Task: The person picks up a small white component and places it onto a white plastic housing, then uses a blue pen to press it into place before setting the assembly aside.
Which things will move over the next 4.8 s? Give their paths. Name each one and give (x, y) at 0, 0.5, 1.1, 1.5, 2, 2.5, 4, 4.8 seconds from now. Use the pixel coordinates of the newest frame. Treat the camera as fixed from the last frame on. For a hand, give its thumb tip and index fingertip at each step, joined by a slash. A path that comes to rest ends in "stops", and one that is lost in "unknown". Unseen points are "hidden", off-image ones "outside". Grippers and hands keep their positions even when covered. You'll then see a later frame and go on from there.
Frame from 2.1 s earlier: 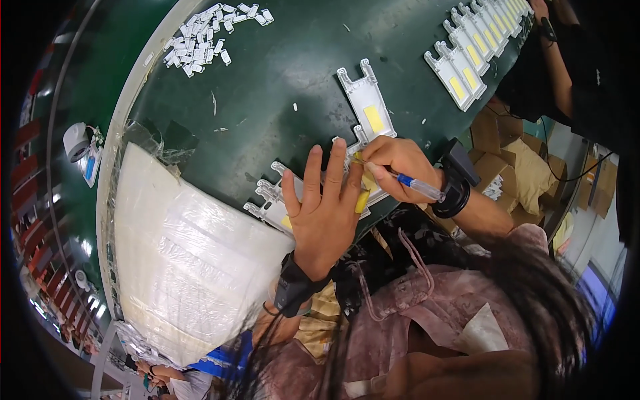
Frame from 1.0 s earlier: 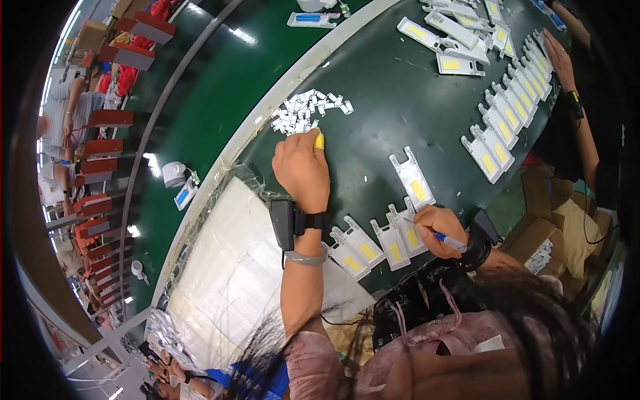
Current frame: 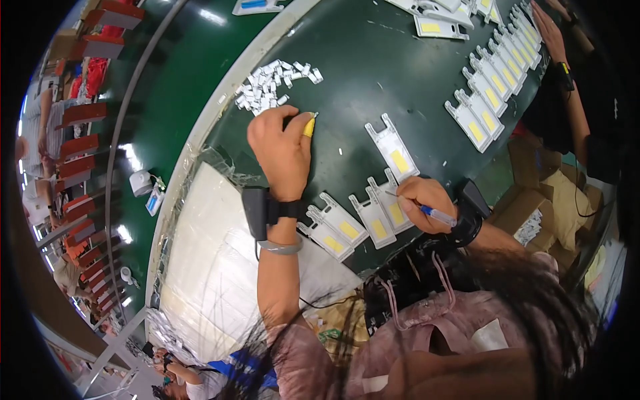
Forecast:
blue pen: (427, 210) (435, 234) (426, 260) (431, 252) (416, 228) (414, 231) (407, 227) (411, 214)
left hand: (304, 127)/(306, 116) (360, 221)/(361, 213) (362, 216)/(363, 214) (361, 231)/(364, 213) (368, 226)/(366, 212) (368, 225)/(367, 212) (369, 233)/(373, 214) (267, 158)/(264, 142)
right hand: (401, 204)/(403, 202) (405, 217)/(403, 217) (397, 249)/(396, 246) (402, 242)/(399, 244) (389, 218)/(391, 215) (389, 218)/(390, 215) (380, 217)/(381, 214) (386, 209)/(387, 210)

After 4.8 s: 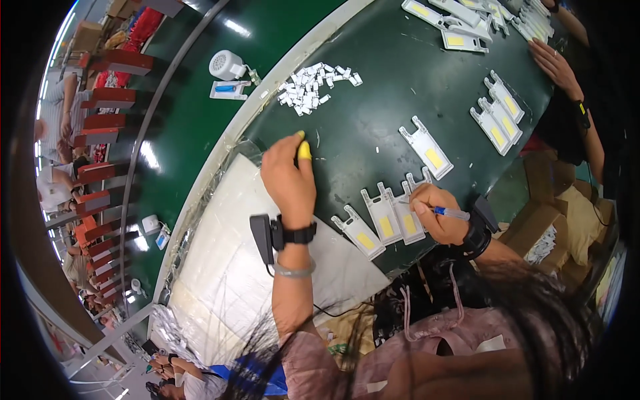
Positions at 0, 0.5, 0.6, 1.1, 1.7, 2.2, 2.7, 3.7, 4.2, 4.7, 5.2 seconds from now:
blue pen: (440, 211) (439, 214) (440, 214) (441, 214) (441, 215) (443, 214) (439, 217) (419, 214) (421, 216) (415, 212) (412, 219)
left hand: (303, 153)/(302, 136) (291, 123)/(289, 112) (289, 128)/(289, 117) (325, 184)/(331, 170) (371, 212)/(372, 204) (374, 218)/(377, 203) (377, 230)/(377, 203) (383, 228)/(380, 206) stops
right hand: (417, 206)/(417, 208) (415, 210)/(416, 209) (417, 208)/(418, 210) (416, 208)/(417, 208) (416, 209)/(416, 209) (416, 211)/(418, 211) (414, 208)/(415, 207) (396, 204)/(398, 200) (396, 206)/(397, 206) (389, 208)/(391, 205) (386, 209)/(387, 208)

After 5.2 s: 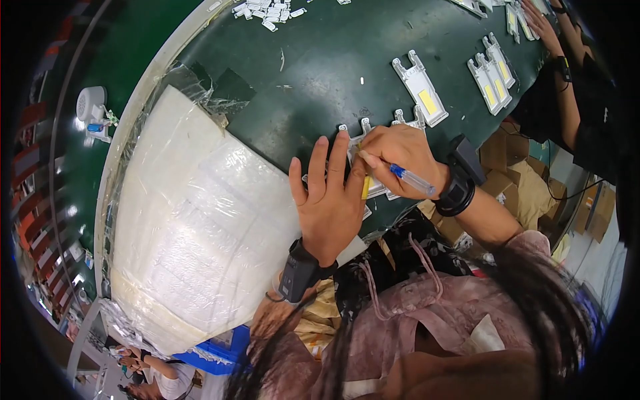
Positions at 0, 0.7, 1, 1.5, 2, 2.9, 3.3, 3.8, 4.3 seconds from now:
blue pen: (399, 172) (404, 195) (405, 192) (432, 149) (474, 134) (466, 107) (463, 14) outside (395, 43)
white housing with yellow panel: (421, 89) (421, 89) (421, 89) (425, 87) (472, 71) hidden hidden hidden hidden
white housing with yellow panel: (411, 124) (411, 124) (411, 124) (419, 141) (458, 111) (499, 100) (508, 73) stops
white housing with yellow panel: (390, 181) (386, 166) (385, 159) (397, 150) (445, 114) (481, 82) (492, 71) stops
white housing with yellow panel: (369, 165) (357, 157) (356, 160) (372, 161) (429, 120) (476, 101) (492, 95) stops
white housing with yellow panel: (327, 189) (327, 189) (327, 189) (327, 189) (327, 189) (327, 198) (340, 179) (337, 176) (335, 176)
white housing with yellow panel: hidden hidden hidden hidden outside outside outside outside (397, 32)
left hand: (356, 184)/(358, 157) (335, 180)/(334, 147) (333, 190)/(333, 161) (373, 198)/(371, 169) (449, 168)/(455, 136) (354, 231)/(346, 209) (364, 213)/(357, 190) (360, 211)/(355, 186) (361, 206)/(355, 185)
right hand: (365, 159)/(368, 157) (378, 180)/(369, 171) (383, 190)/(374, 167) (411, 148)/(406, 121) (458, 128)/(460, 107) (452, 97)/(451, 83) (451, 9)/outside outside (390, 52)/(386, 22)

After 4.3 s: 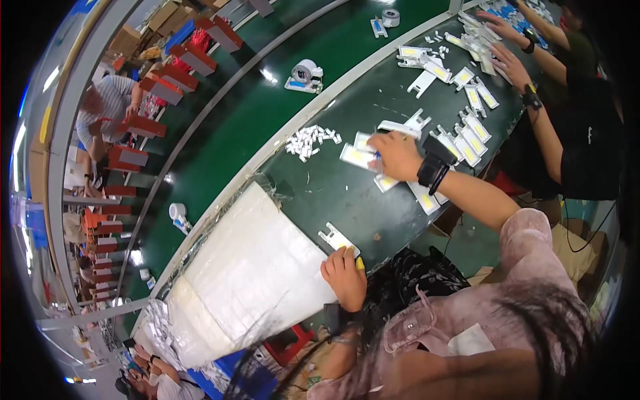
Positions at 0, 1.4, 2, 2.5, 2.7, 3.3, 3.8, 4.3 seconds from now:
blue pen: (378, 157) (439, 206) (426, 234) (412, 244) (412, 244) (340, 167) (357, 182) hidden
white housing with yellow panel: (339, 242) (336, 237) (336, 237) (337, 242) (345, 246) (359, 244) stops
white housing with yellow panel: (358, 157) (337, 203) (337, 203) (337, 203) (337, 203) (318, 205) (321, 208) (339, 209)
white housing with yellow panel: (368, 143) (354, 172) (354, 172) (354, 172) (354, 172) (342, 171) (360, 180) (368, 160)
white housing with yellow panel: hidden (378, 207) (368, 220) (371, 232) stops
white housing with yellow panel: hidden (385, 241) (399, 219) (388, 222) (388, 221) (379, 229) stops
white housing with yellow panel: hidden (418, 205) (418, 198) (403, 210) (401, 211) (396, 226) stops
white housing with yellow panel: (400, 130) (382, 146) stops
white housing with yellow panel: (412, 123) (391, 151) stops
left hand: (358, 265)/(351, 248) (365, 238)/(362, 227) (380, 246)/(380, 234) (360, 258)/(353, 243) (359, 270)/(355, 256) (310, 216)/(312, 207) (334, 223)/(328, 215) (340, 228)/(335, 220)
right hand: (375, 163)/(372, 143) (424, 202)/(416, 199) (417, 232)/(414, 223) (405, 239)/(402, 230) (406, 238)/(401, 231) (334, 186)/(339, 175) (370, 193)/(366, 188) (364, 189)/(365, 184)

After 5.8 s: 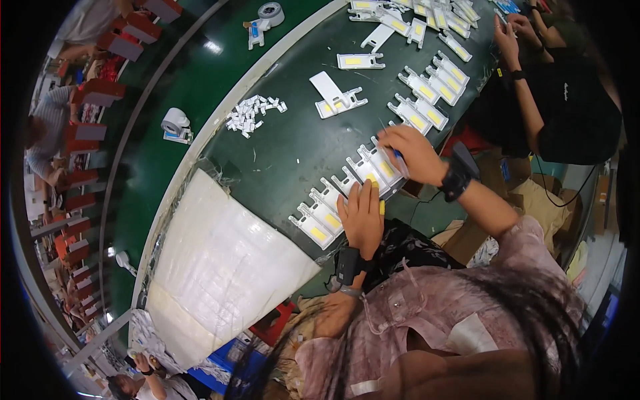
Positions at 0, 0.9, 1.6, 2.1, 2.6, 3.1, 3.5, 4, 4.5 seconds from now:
blue pen: (397, 153) (398, 122) hidden hidden (416, 156) hidden hidden hidden hidden
white housing with yellow panel: (328, 215) (328, 215) (328, 215) (313, 225) stops
white housing with yellow panel: (314, 229) (314, 229) (303, 245) (300, 237) (304, 240) stops
white housing with yellow panel: (385, 163) (369, 163) (369, 163) (363, 173) (365, 181) stops
white housing with yellow panel: (336, 200) (336, 200) (336, 200) (326, 213) stops
white housing with yellow panel: (351, 186) (342, 192) (342, 192) (336, 198) stops
white housing with yellow panel: (368, 174) (356, 177) (356, 177) (350, 185) (351, 193) stops
white housing with yellow panel: (328, 91) (371, 118) (396, 152) (393, 151) (392, 157) stops
white housing with yellow panel: (340, 104) (313, 98) (381, 163) (379, 163) (377, 169) stops
left hand: (379, 205)/(374, 188) (315, 123)/(319, 115) (317, 272)/(319, 256) (329, 262)/(325, 244) (343, 248)/(334, 236) (335, 272)/(329, 257) (340, 281)/(334, 269) (352, 278)/(347, 266) (327, 274)/(322, 263)
right hand: (390, 152)/(384, 145) (389, 130)/(386, 117) (412, 154)/(410, 149) (414, 152)/(404, 151) (411, 160)/(409, 158) outside outside outside (383, 362)/(347, 347)

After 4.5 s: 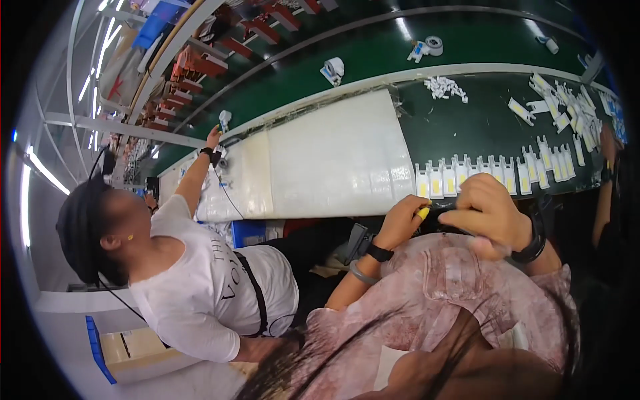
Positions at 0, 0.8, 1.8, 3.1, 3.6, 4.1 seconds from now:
bunch of small white components: hidden hidden hidden (444, 87) (431, 108) (430, 109)
left hand: (424, 213)/(427, 203) (413, 165)/(414, 158) (424, 162)/(427, 156) (435, 106)/(439, 94) (418, 122)/(425, 118) (416, 122)/(425, 116)
right hand: (470, 242)/(451, 221) (445, 195)/(447, 194) (455, 199)/(457, 198) (443, 199)/(444, 200) stops

